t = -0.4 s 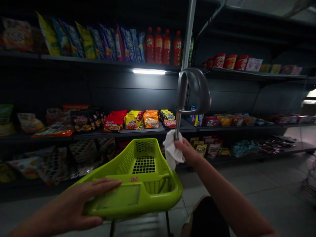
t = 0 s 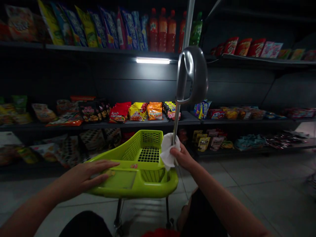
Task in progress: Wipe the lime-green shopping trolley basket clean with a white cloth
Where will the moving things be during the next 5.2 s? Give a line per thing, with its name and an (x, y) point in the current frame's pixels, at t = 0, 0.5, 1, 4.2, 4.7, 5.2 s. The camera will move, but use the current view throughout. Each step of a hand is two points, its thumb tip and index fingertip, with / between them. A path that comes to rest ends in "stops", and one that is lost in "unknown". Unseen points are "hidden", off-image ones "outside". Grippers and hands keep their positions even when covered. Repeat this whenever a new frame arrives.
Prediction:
lime-green shopping trolley: (142, 163) (138, 165) (135, 164) (133, 165) (132, 162) (130, 158)
white cloth: (169, 149) (156, 181) (159, 186) (131, 203) (150, 188) (121, 173)
left hand: (109, 175)/(118, 164) (134, 171)/(137, 170) (129, 170)/(132, 170) (123, 182)/(123, 177) (120, 182)/(120, 177) unknown
right hand: (170, 147)/(168, 142) (149, 206)/(159, 188) (161, 204)/(158, 189) (136, 207)/(135, 206) (150, 185)/(149, 182) (120, 186)/(122, 175)

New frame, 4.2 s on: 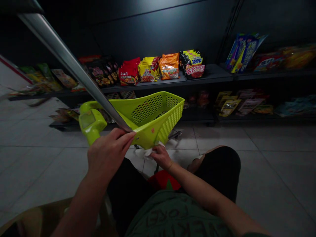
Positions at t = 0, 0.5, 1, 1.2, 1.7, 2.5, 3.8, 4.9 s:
lime-green shopping trolley: (141, 122) (140, 120) (138, 116) (137, 115) (136, 114) (158, 108) (151, 107) (154, 106)
white cloth: (147, 152) (164, 143) (131, 130) (141, 134) (142, 123) (155, 115) (158, 120) (155, 134)
right hand: (151, 155)/(150, 155) (164, 141)/(163, 139) (132, 140)/(132, 131) (141, 141)/(138, 140) (145, 125)/(140, 121) (150, 118)/(146, 113) (155, 127)/(151, 125) (157, 136)/(154, 132)

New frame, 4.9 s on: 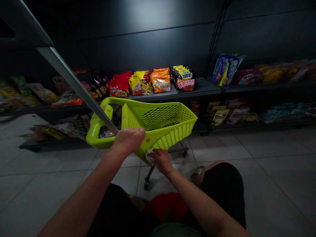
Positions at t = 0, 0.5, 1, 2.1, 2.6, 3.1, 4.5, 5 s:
white cloth: (150, 156) (170, 132) hidden (182, 139) (174, 138) (186, 134) (177, 149) (160, 164)
left hand: (142, 134)/(140, 137) (153, 133)/(145, 138) (152, 135)/(144, 139) (152, 136)/(143, 140) (153, 134)/(144, 138) (152, 136)/(144, 139) stops
right hand: (152, 158)/(148, 154) (167, 140)/(172, 135) unknown

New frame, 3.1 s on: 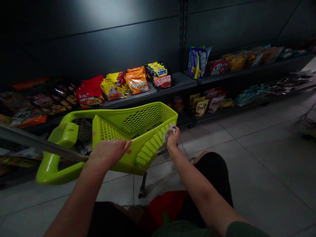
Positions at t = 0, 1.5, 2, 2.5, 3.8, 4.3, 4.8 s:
lime-green shopping trolley: (121, 137) (121, 137) (121, 136) (119, 137) (120, 135) (119, 137) (115, 139)
white cloth: (170, 132) (164, 149) (148, 168) (138, 170) hidden hidden hidden
left hand: (130, 143)/(123, 148) (130, 143)/(122, 149) (130, 144)/(122, 149) (130, 143)/(121, 148) (130, 142)/(121, 147) (129, 144)/(120, 149) (123, 146)/(115, 151)
right hand: (170, 133)/(171, 127) (166, 143)/(168, 142) (153, 157)/(156, 154) (140, 166)/(143, 163) unknown

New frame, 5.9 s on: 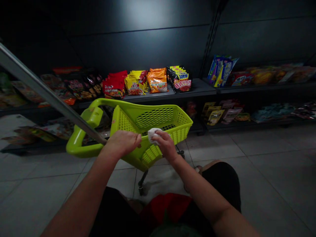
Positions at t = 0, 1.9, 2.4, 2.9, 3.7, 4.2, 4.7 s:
lime-green shopping trolley: (139, 130) (139, 132) (127, 136) (114, 140) (111, 142) (115, 138) (116, 137)
white cloth: (154, 136) (164, 139) (177, 149) (168, 161) (183, 130) (168, 163) (165, 184)
left hand: (140, 138)/(135, 142) (127, 140)/(122, 144) unknown
right hand: (156, 141)/(152, 139) (164, 145)/(157, 140) (179, 152)/(175, 147) (171, 160)/(163, 159) (181, 133)/(178, 128) (170, 163)/(168, 157) (166, 177)/(166, 171)

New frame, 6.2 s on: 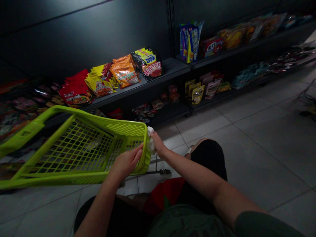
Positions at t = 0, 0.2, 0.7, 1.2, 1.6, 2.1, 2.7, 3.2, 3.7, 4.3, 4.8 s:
white cloth: (151, 140) (149, 152) (150, 143) (152, 143) (153, 137) (153, 146) (156, 143) (156, 164) (153, 170) (149, 178) (157, 132)
left hand: (141, 151)/(144, 145) (142, 150)/(143, 143) (144, 148)/(144, 141) (144, 147)/(144, 140) (142, 150)/(143, 143) (142, 151)/(143, 144) (142, 153)/(143, 145) (142, 153)/(143, 145) (143, 151)/(144, 143) (142, 150)/(144, 143) (149, 160)/(149, 148)
right hand: (151, 135)/(150, 132) (148, 158)/(147, 155) (149, 137)/(151, 130) (149, 148)/(150, 141) (152, 141)/(155, 132) (152, 149)/(150, 143) (155, 146)/(156, 139) (153, 162)/(152, 159) unknown

